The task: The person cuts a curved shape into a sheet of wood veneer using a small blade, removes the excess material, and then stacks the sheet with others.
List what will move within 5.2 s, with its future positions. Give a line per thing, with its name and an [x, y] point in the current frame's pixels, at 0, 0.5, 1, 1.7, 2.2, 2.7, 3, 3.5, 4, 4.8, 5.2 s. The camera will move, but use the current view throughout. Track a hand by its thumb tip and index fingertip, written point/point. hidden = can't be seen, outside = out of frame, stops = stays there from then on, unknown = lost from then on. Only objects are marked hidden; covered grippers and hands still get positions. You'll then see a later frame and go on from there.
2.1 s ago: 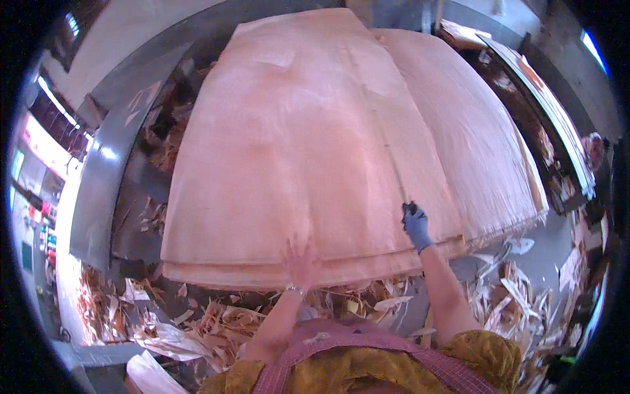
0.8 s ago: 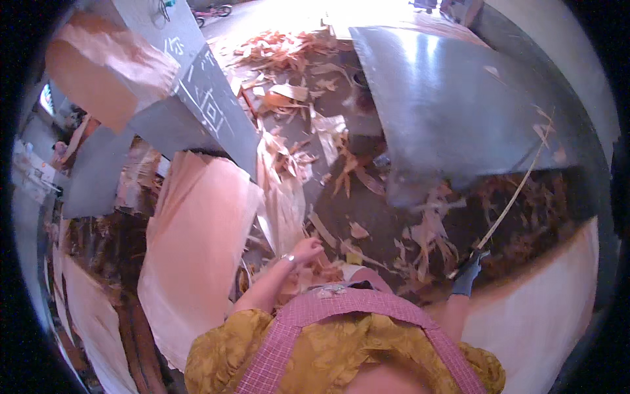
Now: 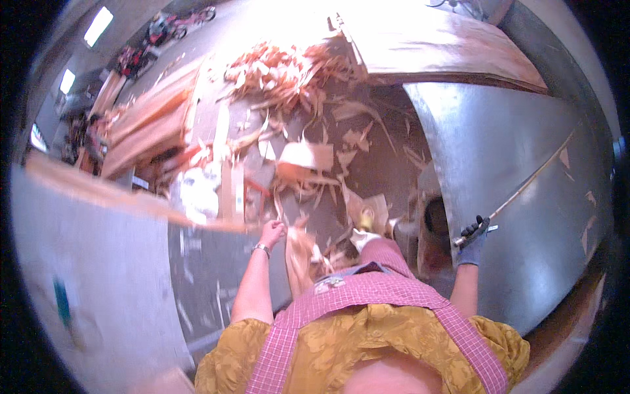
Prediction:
long thin bamboo stick: [522, 188] [464, 58] [426, 38] [404, 36] [408, 27] [389, 23] [377, 21] [350, 18] [357, 33] hidden hidden
small dark utility knife: [490, 229] [448, 89] [400, 56] [381, 79] [382, 26] outside [363, 5] [369, 19] [381, 31] [456, 133] [485, 239]
large wood veneer sheets: [443, 44] [443, 44] [443, 44] [407, 39] [405, 19] [397, 8] [396, 6] [398, 4] [409, 14] [499, 82] [529, 145]
left hand: [282, 225]/[281, 223] [288, 153]/[284, 157] [340, 46]/[342, 50] [346, 32]/[343, 33] [347, 28]/[347, 29] [350, 35]/[350, 36] [353, 27]/[352, 30] [346, 12]/[346, 16] [357, 10]/[359, 13] [421, 43]/[422, 54] [442, 91]/[438, 95]
right hand: [488, 216]/[478, 216] [441, 84]/[436, 86] [394, 53]/[391, 56] [379, 77]/[381, 82] [380, 25]/[381, 28] outside [362, 3]/[363, 7] [366, 17]/[366, 20] [373, 28]/[374, 31] [451, 121]/[455, 137] [482, 227]/[483, 242]

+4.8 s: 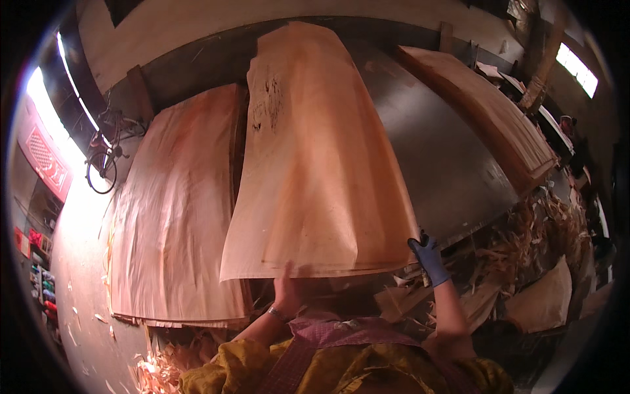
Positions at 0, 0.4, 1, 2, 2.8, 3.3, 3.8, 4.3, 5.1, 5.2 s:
long thin bamboo stick: hidden hidden hidden hidden hidden hidden hidden [502, 144] [478, 138] [475, 135]
small dark utility knife: [422, 236] [472, 206] [487, 210] [494, 207] [474, 208] [503, 196] [519, 205] [524, 207] [502, 189] [501, 188]
large wood veneer sheets: [310, 158] [393, 143] [420, 141] [443, 131] [431, 136] [443, 134] [467, 137] [472, 145] [441, 145] [438, 144]
left hand: [286, 261]/[295, 260] [338, 242]/[342, 247] [391, 255]/[395, 256] [406, 236]/[410, 238] [408, 234]/[410, 237] [412, 230]/[409, 236] [414, 228]/[417, 231] [419, 229]/[422, 233] [428, 226]/[427, 230] [432, 226]/[432, 230]
right hand: [412, 241]/[419, 237] [466, 210]/[471, 207] [483, 213]/[486, 209] [492, 212]/[495, 206] [470, 210]/[469, 212] [500, 198]/[498, 200] [517, 205]/[518, 203] [522, 209]/[523, 209] [498, 191]/[500, 189] [498, 191]/[500, 189]

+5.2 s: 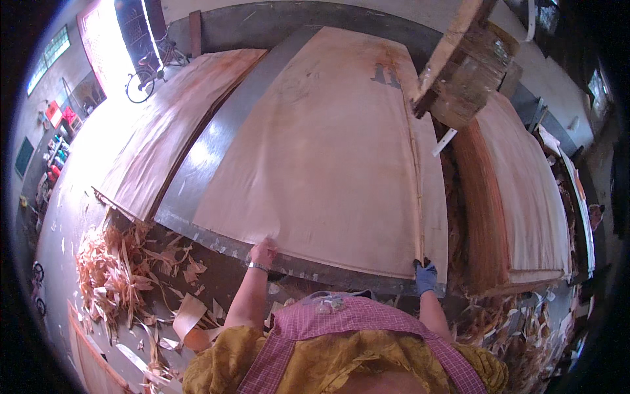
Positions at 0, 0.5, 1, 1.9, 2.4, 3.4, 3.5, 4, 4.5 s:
long thin bamboo stick: [414, 167] [431, 172] [447, 176] [364, 152] [325, 72] stops
small dark utility knife: [425, 261] [434, 246] [445, 264] [370, 249] [407, 264] outside outside outside outside
large wood veneer sheets: [333, 153] [346, 143] [356, 154] [340, 154] [360, 51] stops
left hand: [267, 236]/[266, 241] [282, 221]/[284, 224] [291, 236]/[293, 242] [282, 244]/[283, 250] [281, 258]/[279, 258] [457, 304]/[457, 302] [463, 307]/[463, 306] [471, 361]/[469, 359] outside
right hand: [415, 262]/[425, 262] [428, 250]/[434, 250] [439, 261]/[445, 262] [368, 246]/[376, 248] [395, 268]/[405, 259] outside outside outside outside

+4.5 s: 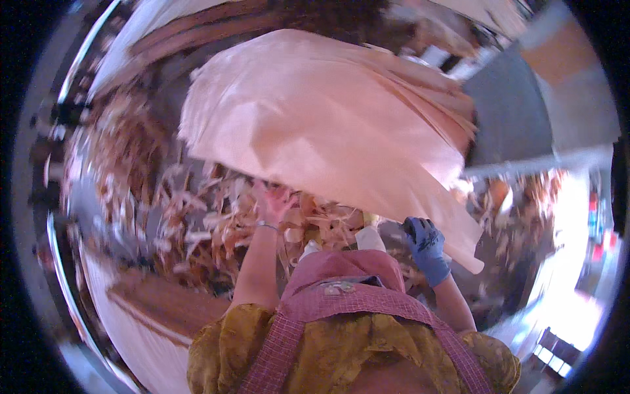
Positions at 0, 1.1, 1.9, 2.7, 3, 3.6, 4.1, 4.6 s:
small dark utility knife: [407, 228] outside outside outside outside outside outside outside
smaller pinkish veneer sheet: [325, 138] outside outside outside outside outside outside outside
left hand: [258, 180]/[279, 183] [485, 390]/[488, 383] outside outside outside outside outside outside
right hand: [410, 235]/[410, 222] outside outside outside outside outside outside outside

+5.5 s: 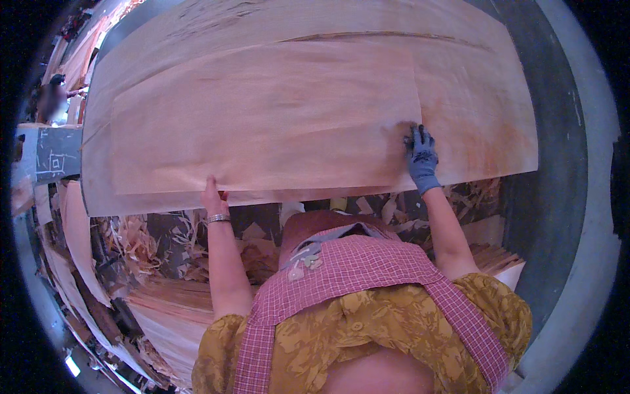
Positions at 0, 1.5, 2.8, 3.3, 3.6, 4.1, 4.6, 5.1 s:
small dark utility knife: [409, 141] [415, 144] [251, 147] [241, 155] [274, 177] [315, 187] [424, 163] [283, 109]
smaller pinkish veneer sheet: [271, 118] [269, 116] [268, 131] stops
left hand: [210, 173]/[214, 181] [239, 177]/[244, 182] [232, 161]/[219, 146] [233, 156]/[223, 140] [233, 160]/[222, 142] [261, 157]/[249, 139] [249, 161]/[241, 144] [265, 154]/[251, 140]
right hand: [408, 143]/[415, 127] [408, 157]/[413, 135] [258, 158]/[266, 150] [255, 165]/[253, 153] [287, 190]/[286, 177] [330, 193]/[325, 182] [435, 165]/[430, 162] [294, 108]/[294, 104]

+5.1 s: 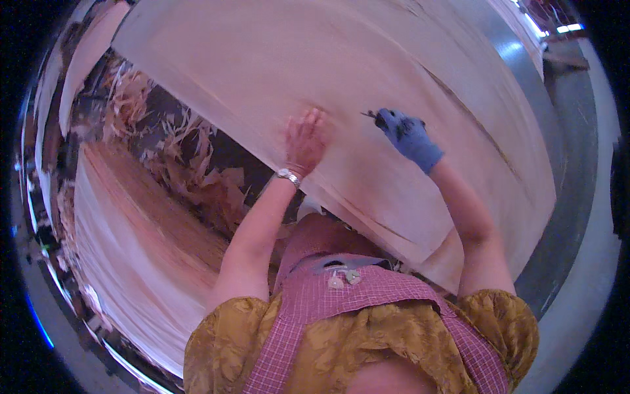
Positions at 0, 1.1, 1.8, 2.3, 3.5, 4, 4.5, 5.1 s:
small dark utility knife: [373, 116] [356, 88] [441, 138] [450, 192] [451, 250] [388, 179] [405, 186] [411, 175]
smaller pinkish veneer sheet: [325, 108] [325, 108] [325, 108] [325, 108] [325, 108] [325, 108] [293, 85] [294, 70]
left hand: [323, 136]/[324, 115] [350, 116]/[341, 73] [408, 139]/[419, 110] [435, 162]/[443, 144] [451, 186]/[455, 170] [304, 26]/[305, 5] outside outside
right hand: [382, 126]/[385, 121] [369, 88]/[366, 82] [451, 153]/[451, 146] [452, 203]/[456, 196] [433, 250]/[438, 246] [388, 180]/[394, 176] [402, 193]/[411, 186] [407, 182]/[413, 182]

